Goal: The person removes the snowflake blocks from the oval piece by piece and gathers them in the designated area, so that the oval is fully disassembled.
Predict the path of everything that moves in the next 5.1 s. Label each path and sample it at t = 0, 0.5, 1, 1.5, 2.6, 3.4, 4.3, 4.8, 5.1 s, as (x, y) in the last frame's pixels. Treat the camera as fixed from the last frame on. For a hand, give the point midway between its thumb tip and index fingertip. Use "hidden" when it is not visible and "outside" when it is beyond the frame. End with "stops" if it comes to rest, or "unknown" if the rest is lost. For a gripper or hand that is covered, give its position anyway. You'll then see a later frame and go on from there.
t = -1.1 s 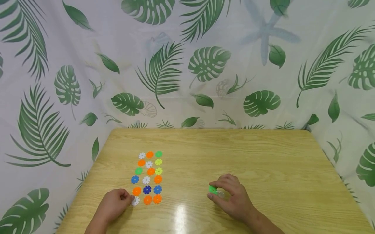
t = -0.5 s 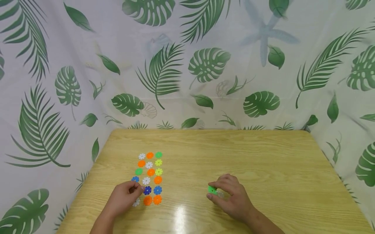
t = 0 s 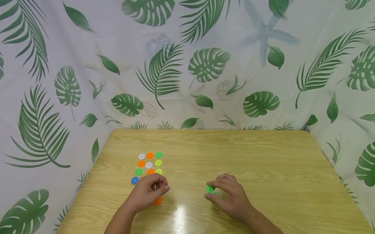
green snowflake block: (210, 190) (207, 191) (204, 194) (202, 190) (197, 186) (174, 187) (154, 203) (151, 208) (150, 209)
white snowflake block: (218, 194) (215, 196) (212, 198) (209, 193) (204, 188) (209, 186) (203, 183) (195, 181) (187, 179)
left hand: (176, 181) (200, 184) (207, 188) (203, 184) (199, 182) (179, 182) (162, 193) (159, 197) (158, 199)
right hand: (211, 185) (208, 187) (206, 190) (207, 187) (208, 183) (212, 180) (206, 178) (198, 177) (191, 176)

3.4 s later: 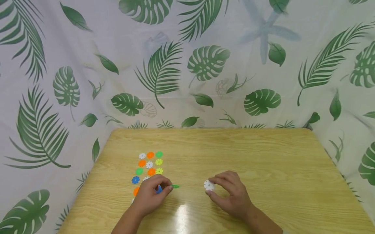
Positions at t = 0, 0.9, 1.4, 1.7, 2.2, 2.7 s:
green snowflake block: (175, 187) (155, 203) (151, 207) stops
white snowflake block: (209, 185) (203, 183) (195, 180) (187, 178) (173, 179) (167, 176)
left hand: (180, 182) (162, 192) (160, 197) (159, 198) stops
right hand: (212, 180) (206, 178) (199, 177) (192, 175) (180, 175) (175, 172)

